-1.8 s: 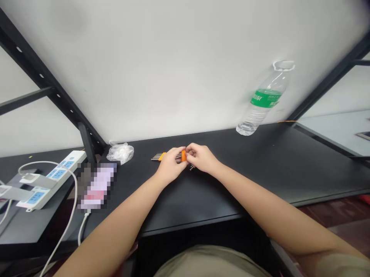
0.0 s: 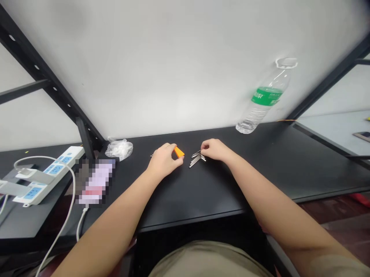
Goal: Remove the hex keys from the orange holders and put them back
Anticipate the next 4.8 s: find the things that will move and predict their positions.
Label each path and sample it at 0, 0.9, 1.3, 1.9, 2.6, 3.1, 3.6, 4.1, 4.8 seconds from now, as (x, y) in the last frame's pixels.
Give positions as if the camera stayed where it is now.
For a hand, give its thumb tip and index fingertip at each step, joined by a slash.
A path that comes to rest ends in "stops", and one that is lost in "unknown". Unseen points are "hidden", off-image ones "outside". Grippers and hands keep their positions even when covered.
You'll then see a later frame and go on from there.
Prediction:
right hand: (204, 152)/(203, 153) (203, 152)/(201, 153) (203, 152)/(199, 154) (202, 148)/(196, 149) (202, 152)/(199, 154) (205, 152)/(202, 154) (208, 155)/(206, 155) (211, 150)/(204, 151) (208, 151)/(206, 151)

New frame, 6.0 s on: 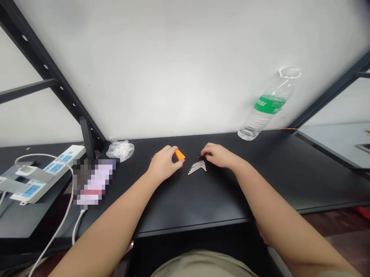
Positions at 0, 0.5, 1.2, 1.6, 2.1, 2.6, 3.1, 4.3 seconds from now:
set of silver hex keys: (197, 166) (195, 164) (196, 163) (194, 161) stops
left hand: (183, 160)/(179, 150) (183, 161)/(181, 151) (180, 155)/(182, 146) (179, 154)/(181, 145) (177, 153)/(179, 145) (178, 153)/(180, 145) (186, 158)/(186, 149) (182, 165)/(179, 161)
right hand: (208, 157)/(202, 157) (205, 164)/(200, 163) (205, 165)/(203, 165) (202, 163)/(202, 165) (202, 156)/(198, 158) (199, 153)/(197, 153) (189, 160)/(187, 156) (203, 163)/(201, 163)

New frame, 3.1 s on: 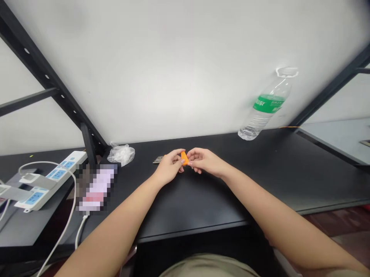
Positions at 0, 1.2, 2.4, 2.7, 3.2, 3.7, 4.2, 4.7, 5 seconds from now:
set of silver hex keys: (194, 161) (194, 161) (194, 161) (194, 161) (194, 161) (194, 161) (189, 163) (183, 164) (180, 165)
left hand: (185, 160)/(186, 152) (182, 168)/(180, 164) (186, 170)/(183, 168) (186, 169)/(185, 164) (186, 169)/(187, 158) (186, 168)/(185, 160) (188, 170)/(188, 159) (190, 170)/(190, 159) (187, 169)/(187, 159)
right hand: (188, 163)/(187, 159) (203, 165)/(201, 165) (193, 166)/(188, 166) (202, 160)/(200, 161) (203, 163)/(201, 163) (199, 158)/(196, 161) (197, 162)/(193, 163) (192, 164)/(193, 164) (200, 159)/(199, 160)

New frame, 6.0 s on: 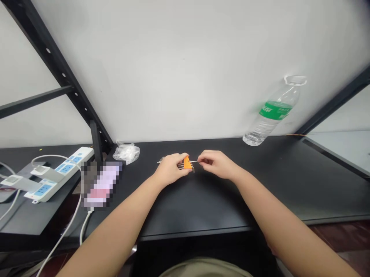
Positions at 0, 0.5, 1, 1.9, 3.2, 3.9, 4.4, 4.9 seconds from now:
left hand: (191, 171)/(190, 160) (191, 170)/(191, 159) (191, 170)/(191, 159) (192, 172)/(193, 159) (193, 173)/(195, 160) (192, 174)/(193, 160) (194, 174)/(194, 167) (194, 175)/(196, 161)
right hand: (203, 165)/(201, 165) (205, 163)/(201, 163) (205, 161)/(202, 163) (213, 169)/(211, 170) (205, 161)/(202, 164) (203, 163)/(199, 165) (197, 165)/(196, 162) (204, 160)/(204, 162)

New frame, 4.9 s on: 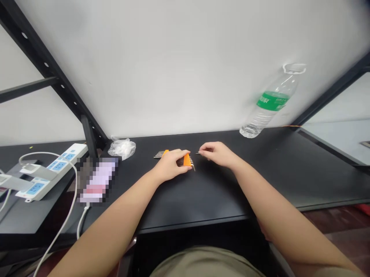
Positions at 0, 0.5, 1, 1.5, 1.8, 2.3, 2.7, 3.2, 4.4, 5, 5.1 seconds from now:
right hand: (201, 153)/(200, 155) (208, 156)/(207, 157) (202, 158)/(199, 159) (201, 155)/(199, 158) (198, 155)/(197, 155) (192, 155)/(196, 159) (206, 154)/(204, 151) (203, 158)/(201, 158) (197, 156)/(199, 155) (193, 154)/(191, 156) (193, 153)/(190, 154)

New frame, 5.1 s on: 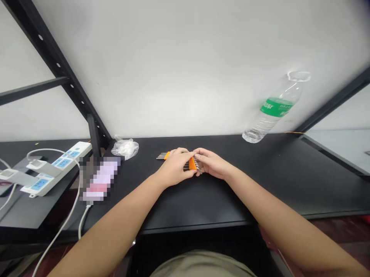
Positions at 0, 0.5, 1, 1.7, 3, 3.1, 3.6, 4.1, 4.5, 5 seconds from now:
orange hex key holder: (193, 164) (200, 154) (208, 152) (210, 151) (210, 151) (210, 151) (210, 151) (210, 151) (210, 151) hidden
orange hex key holder: (167, 155) (170, 156) (173, 159) (182, 158) (177, 158) (178, 159) stops
set of silver hex keys: (191, 165) (196, 153) (200, 151) (208, 148) stops
set of silver hex keys: (162, 156) (168, 159) (174, 162) (182, 159) (192, 164) (193, 163) (194, 163) (192, 166) stops
left hand: (194, 171)/(200, 156) (173, 162)/(179, 148) (175, 166)/(176, 157) (185, 166)/(185, 158) (179, 164)/(177, 160) (180, 165)/(178, 160) (181, 164)/(180, 159) (181, 165)/(180, 159) (181, 165)/(181, 158) (181, 164)/(182, 155)
right hand: (196, 156)/(193, 157) (200, 154)/(198, 154) (203, 154)/(200, 150) (189, 162)/(187, 154) (199, 160)/(196, 163) (200, 161)/(196, 163) (203, 160)/(199, 162) (206, 162)/(201, 164) (201, 166)/(197, 166) (200, 160)/(194, 160)

